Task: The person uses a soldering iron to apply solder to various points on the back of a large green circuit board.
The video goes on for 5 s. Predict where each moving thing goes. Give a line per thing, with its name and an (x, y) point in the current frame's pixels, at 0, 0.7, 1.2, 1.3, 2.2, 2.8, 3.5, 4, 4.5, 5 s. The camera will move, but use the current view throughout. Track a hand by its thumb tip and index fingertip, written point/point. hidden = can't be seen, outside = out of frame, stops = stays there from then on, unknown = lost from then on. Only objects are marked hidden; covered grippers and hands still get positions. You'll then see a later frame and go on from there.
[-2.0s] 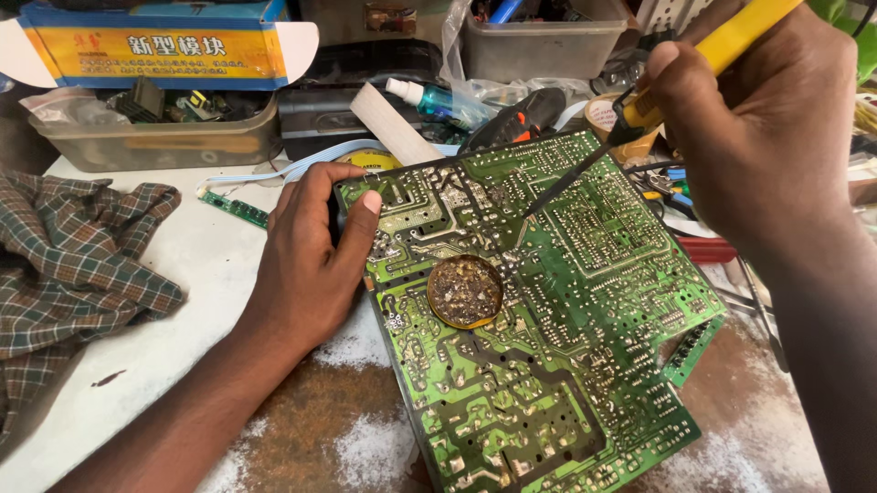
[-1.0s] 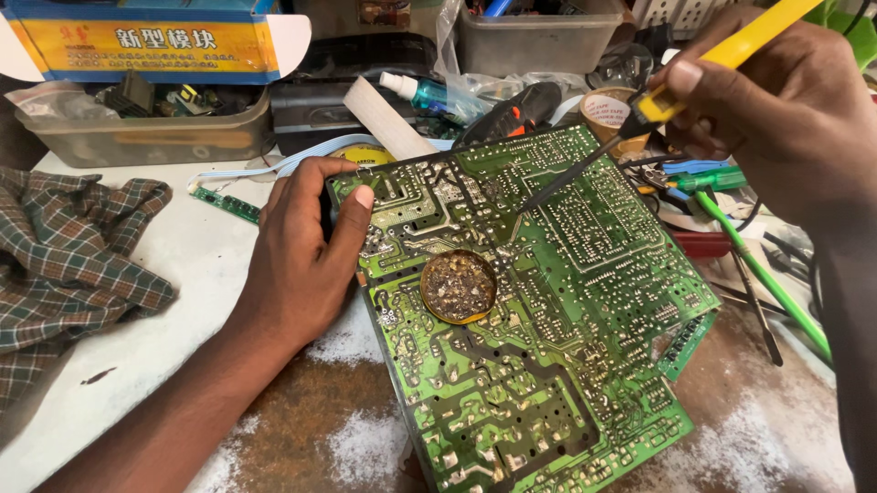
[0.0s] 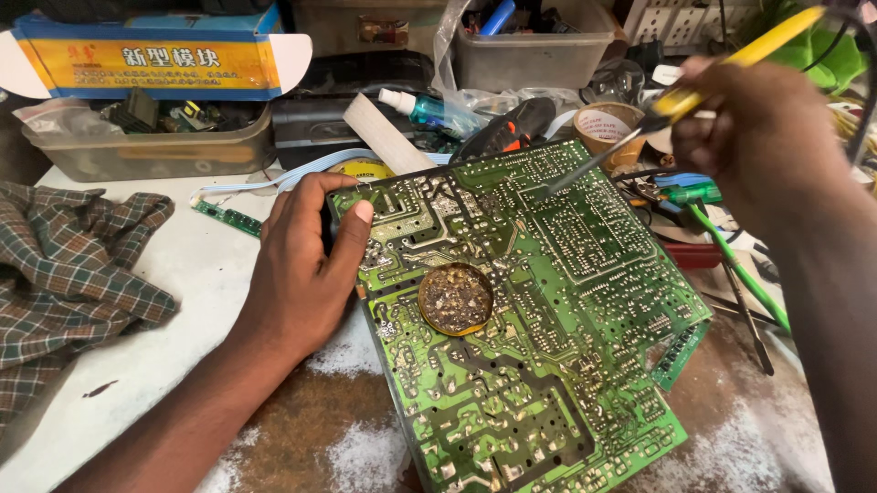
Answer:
yellow soldering iron: (674, 105) (684, 101) (667, 106) (664, 107) (642, 117) (648, 117) (644, 114) (645, 115) (645, 117) (676, 142)
right hand: (701, 71)/(699, 89) (714, 55)/(707, 92) (692, 60)/(681, 92) (687, 60)/(679, 91) (640, 60)/(659, 82) (657, 56)/(669, 78) (658, 55)/(670, 81) (660, 58)/(669, 83) (664, 64)/(669, 88) (724, 101)/(715, 130)

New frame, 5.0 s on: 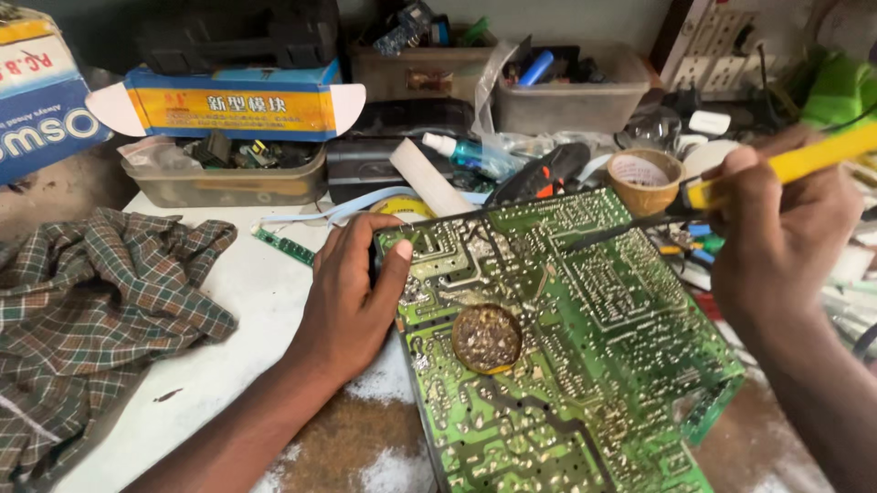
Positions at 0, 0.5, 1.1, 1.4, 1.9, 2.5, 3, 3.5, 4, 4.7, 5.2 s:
yellow soldering iron: (703, 196) (697, 201) (710, 213) (715, 213) (714, 205) (726, 202) (719, 247) (714, 260) (707, 267) (696, 274) (698, 276)
right hand: (748, 160)/(741, 185) (732, 165)/(726, 185) (754, 179)/(729, 207) (763, 177)/(743, 203) (757, 174)/(739, 205) (766, 164)/(750, 198) (740, 206)/(728, 238) (728, 216)/(731, 256) (725, 220)/(721, 243) (709, 229)/(715, 262) (707, 231)/(716, 258)

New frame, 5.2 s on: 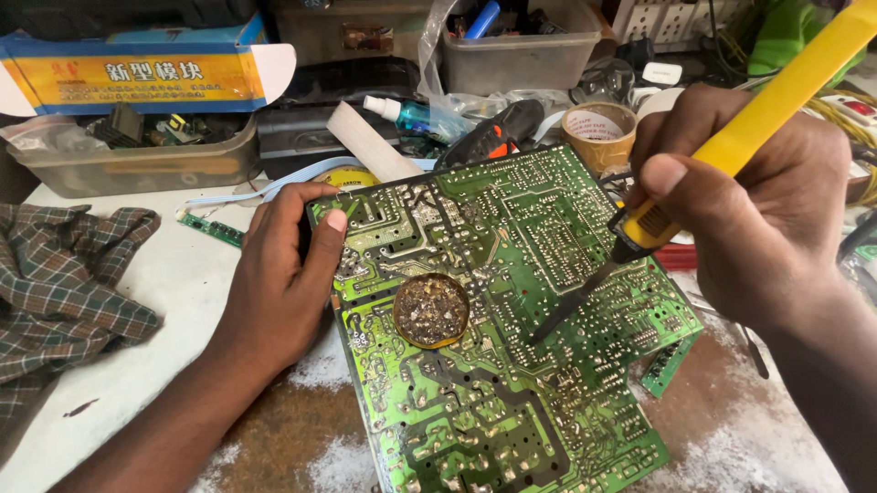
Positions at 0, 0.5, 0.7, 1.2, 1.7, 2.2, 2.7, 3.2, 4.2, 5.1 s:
right hand: (660, 168)/(669, 200) (670, 162)/(676, 196) (666, 165)/(673, 199) (661, 168)/(671, 201) (648, 164)/(659, 199) (638, 171)/(660, 201) (659, 163)/(667, 196) (656, 167)/(668, 201) (657, 172)/(668, 205) (638, 175)/(665, 210)

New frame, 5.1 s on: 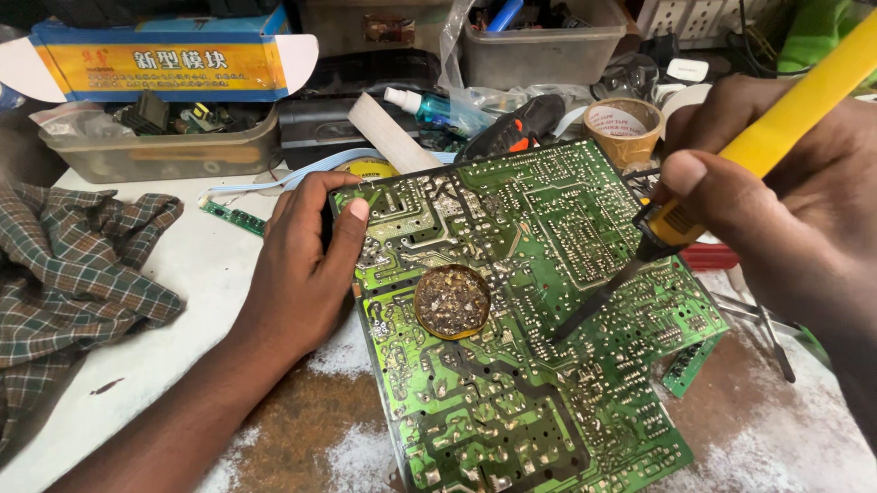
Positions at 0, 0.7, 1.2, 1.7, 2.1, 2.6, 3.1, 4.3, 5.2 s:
yellow soldering iron: (677, 222) (670, 224) (666, 230) (663, 218) (663, 219) (662, 209) (672, 212) (696, 226) (704, 212)
right hand: (674, 169)/(700, 206) (658, 171)/(678, 204) (657, 191)/(671, 205) (657, 180)/(668, 198) (652, 182)/(668, 198) (648, 168)/(664, 189) (676, 153)/(674, 176) (693, 230)/(684, 225) (711, 197)/(700, 199)

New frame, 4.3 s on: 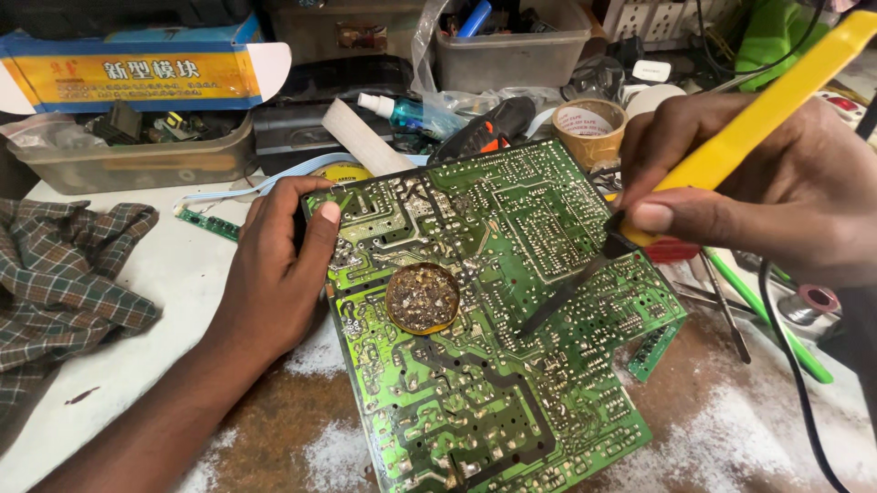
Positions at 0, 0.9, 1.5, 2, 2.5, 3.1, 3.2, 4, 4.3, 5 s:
yellow soldering iron: (647, 219) (656, 206) (672, 221) (683, 260) (684, 255) (685, 258) (685, 258) (684, 256) (682, 257) (615, 285)
left hand: (332, 208)/(327, 190) (322, 209)/(324, 191) (315, 205)/(320, 187) (314, 198)/(322, 188) (314, 202)/(318, 191) (311, 203)/(311, 205) stops
right hand: (644, 222)/(637, 218) (662, 192)/(653, 194) (681, 210)/(668, 210) (698, 243)/(684, 232) (694, 241)/(686, 237) (699, 244)/(693, 239) (695, 243)/(691, 236) (686, 261)/(673, 241) (686, 260)/(680, 244) (600, 304)/(598, 257)

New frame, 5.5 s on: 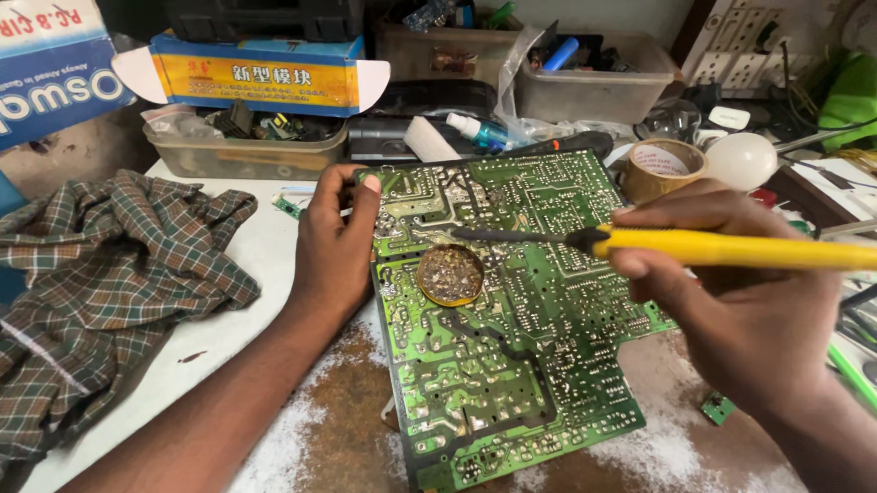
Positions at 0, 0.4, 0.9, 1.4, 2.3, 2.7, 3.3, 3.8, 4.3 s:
yellow soldering iron: (637, 245) (649, 276) (759, 226) (704, 233) (692, 224) (675, 227) (665, 226) (665, 229) (682, 224)
right hand: (632, 259)/(643, 221) (627, 271)/(651, 250) (782, 196)/(786, 224) (711, 194)/(711, 218) (703, 184)/(705, 204) (677, 192)/(687, 222) (665, 194)/(680, 223) (667, 194)/(664, 219) (680, 192)/(701, 222)

